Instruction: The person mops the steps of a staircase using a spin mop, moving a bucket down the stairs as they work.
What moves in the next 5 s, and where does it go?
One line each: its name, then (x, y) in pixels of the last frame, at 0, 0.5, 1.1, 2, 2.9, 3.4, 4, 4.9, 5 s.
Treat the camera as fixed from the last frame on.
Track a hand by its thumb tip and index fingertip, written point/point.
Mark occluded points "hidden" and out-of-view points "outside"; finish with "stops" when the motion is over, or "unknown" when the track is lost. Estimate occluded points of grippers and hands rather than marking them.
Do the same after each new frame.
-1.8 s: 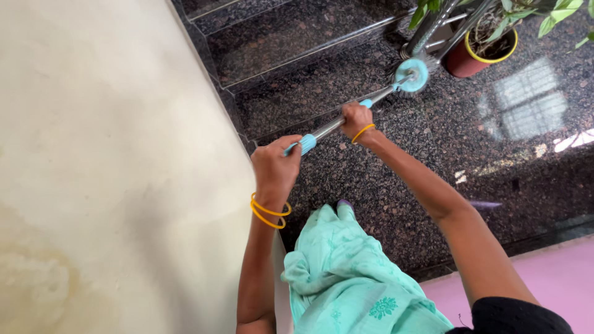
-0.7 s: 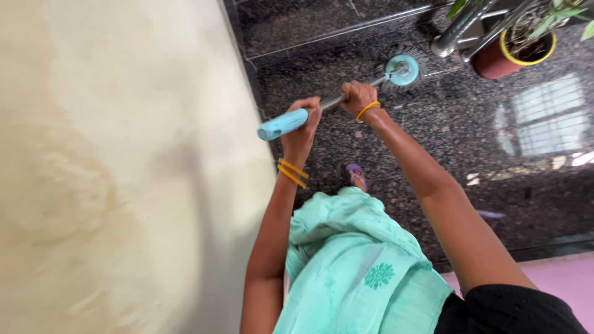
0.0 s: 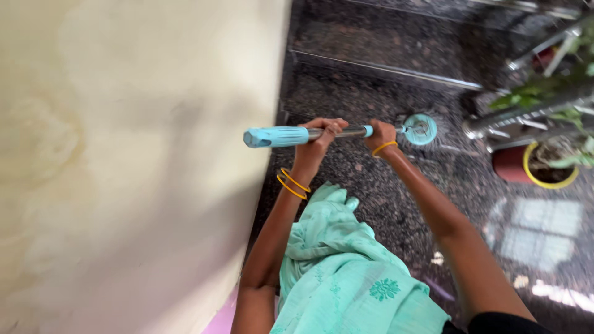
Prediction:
light blue spin mop with steel handle: (368, 131) (291, 159) (285, 149) (274, 111) (317, 78) (384, 71) (380, 87) (253, 124) (255, 117)
left hand: (336, 124)/(340, 129) (231, 214)/(238, 221) (282, 207)/(281, 208) (259, 159)/(260, 157) (267, 99)/(276, 103) (343, 80)/(348, 84) (337, 91)/(342, 94) (216, 169)/(221, 166) (219, 162)/(222, 159)
right hand: (366, 133)/(367, 129) (304, 146)/(304, 140) (292, 141)/(286, 123) (283, 109)/(278, 99) (320, 81)/(322, 76) (380, 79)/(388, 73) (374, 93)/(383, 89) (259, 119)/(259, 112) (263, 112)/(263, 106)

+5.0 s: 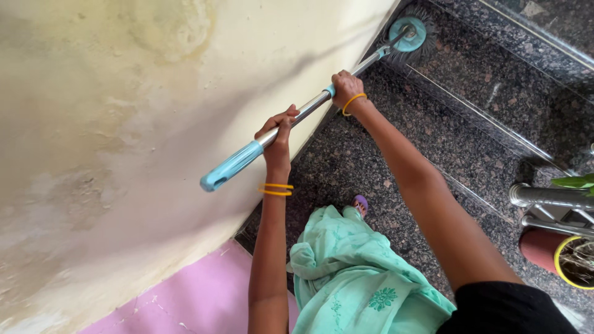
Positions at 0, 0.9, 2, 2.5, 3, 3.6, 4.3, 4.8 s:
light blue spin mop with steel handle: (330, 91) (440, 99) (516, 108) (565, 102) (579, 87) (513, 40) (487, 57) (474, 60)
left hand: (288, 118)/(293, 116) (399, 87)/(404, 97) (487, 76)/(492, 81) (536, 75)/(537, 78) (570, 40)/(572, 48) outside (447, 17)/(448, 18) (469, 66)/(475, 51)
right hand: (333, 91)/(336, 85) (429, 102)/(437, 99) (500, 117)/(510, 117) (543, 116)/(553, 114) (546, 107)/(557, 107) (490, 60)/(497, 62) (484, 77)/(488, 68) (498, 57)/(491, 63)

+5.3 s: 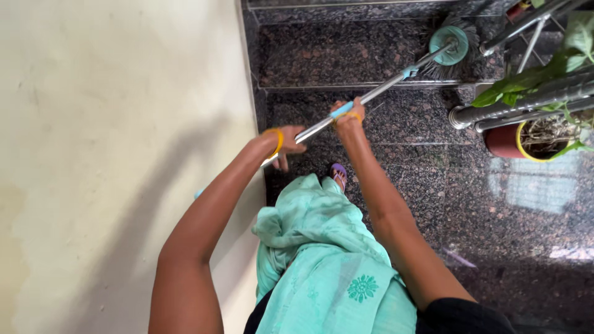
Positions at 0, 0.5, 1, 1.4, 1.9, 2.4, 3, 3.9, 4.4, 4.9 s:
light blue spin mop with steel handle: (343, 109) (362, 96) (408, 84) (362, 93) (349, 99) (397, 81) (352, 93) (313, 135) (335, 108) (285, 141)
left hand: (303, 149)/(302, 133) (314, 125)/(325, 105) (369, 114)/(375, 97) (322, 126)/(327, 112) (306, 134)/(315, 114) (358, 108)/(363, 97) (299, 122)/(303, 109) (277, 165)/(278, 156) (297, 128)/(308, 134) (243, 227)/(254, 227)
right hand: (363, 93)/(346, 100) (386, 88)/(366, 90) (425, 78)/(402, 80) (380, 90)/(352, 93) (365, 94)/(344, 98) (413, 76)/(398, 82) (358, 83)/(365, 82) (329, 120)/(332, 116) (349, 95)/(351, 93) (295, 106)/(291, 105)

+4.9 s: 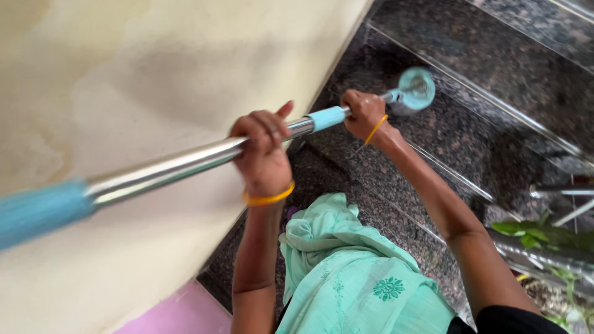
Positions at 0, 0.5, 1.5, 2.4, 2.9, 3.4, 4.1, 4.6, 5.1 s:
light blue spin mop with steel handle: (327, 118) (303, 106) (318, 82) (388, 74) (489, 105) (505, 123) (334, 105) (307, 96) (347, 78)
left hand: (262, 132)/(266, 143) (252, 136)/(263, 149) (285, 103)/(292, 103) (349, 66)/(356, 72) (463, 94)/(467, 98) (481, 110)/(484, 113) (284, 112)/(288, 117) (267, 119)/(271, 119) (308, 86)/(314, 89)
right hand: (349, 109)/(347, 106) (326, 88)/(322, 84) (341, 72)/(332, 63) (407, 74)/(412, 71) (499, 110)/(504, 106) (513, 128)/(521, 127) (356, 98)/(361, 95) (326, 85)/(324, 81) (365, 77)/(370, 71)

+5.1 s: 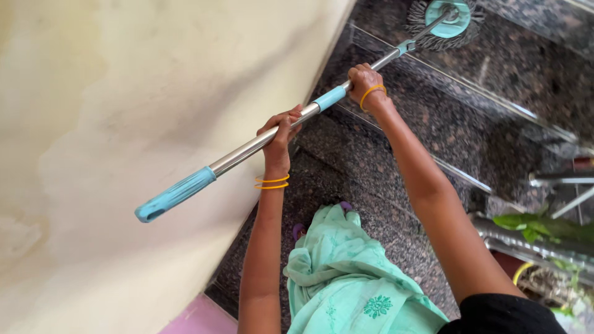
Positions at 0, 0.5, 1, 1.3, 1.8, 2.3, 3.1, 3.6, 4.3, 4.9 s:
light blue spin mop with steel handle: (330, 97) (439, 119) (523, 142) (513, 134) (456, 137) (346, 139) (292, 125) (335, 111) (458, 141) (379, 134)
left hand: (289, 116)/(295, 119) (408, 125)/(412, 127) (500, 144)/(504, 145) (485, 135)/(488, 134) (421, 131)/(423, 134) (292, 154)/(298, 158) (252, 164)/(255, 157) (295, 136)/(301, 136) (425, 140)/(431, 140) (331, 137)/(336, 139)
right hand: (350, 89)/(354, 83) (455, 115)/(462, 111) (527, 145)/(532, 139) (526, 136)/(533, 132) (468, 140)/(478, 138) (367, 127)/(374, 123) (315, 107)/(314, 104) (357, 96)/(359, 93) (477, 137)/(481, 136) (402, 125)/(409, 125)

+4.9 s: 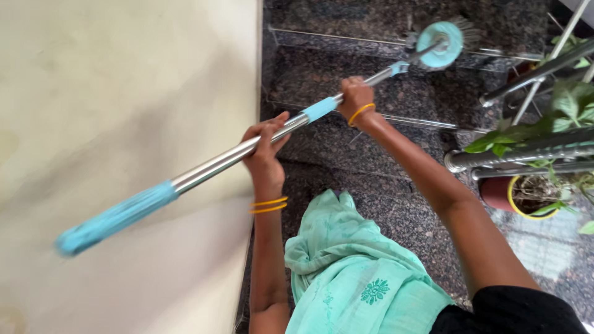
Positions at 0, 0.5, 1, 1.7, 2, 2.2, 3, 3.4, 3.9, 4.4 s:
light blue spin mop with steel handle: (319, 109) (235, 160) (234, 96) (262, 22) (250, 57) (255, 32) (305, 2) outside (310, 13) (221, 55)
left hand: (268, 124)/(273, 124) (182, 233)/(198, 230) (200, 162)/(211, 164) (247, 57)/(248, 54) (223, 94)/(228, 91) (233, 67)/(237, 64) (268, 21)/(275, 22) (335, 3)/(341, 3) (256, 31)/(262, 34) (183, 98)/(188, 98)
right hand: (343, 96)/(347, 93) (258, 123)/(257, 119) (250, 54)/(244, 46) (277, 5)/outside (264, 29)/(260, 24) (269, 8)/(267, 3) outside outside (336, 7)/outside (241, 31)/(240, 24)

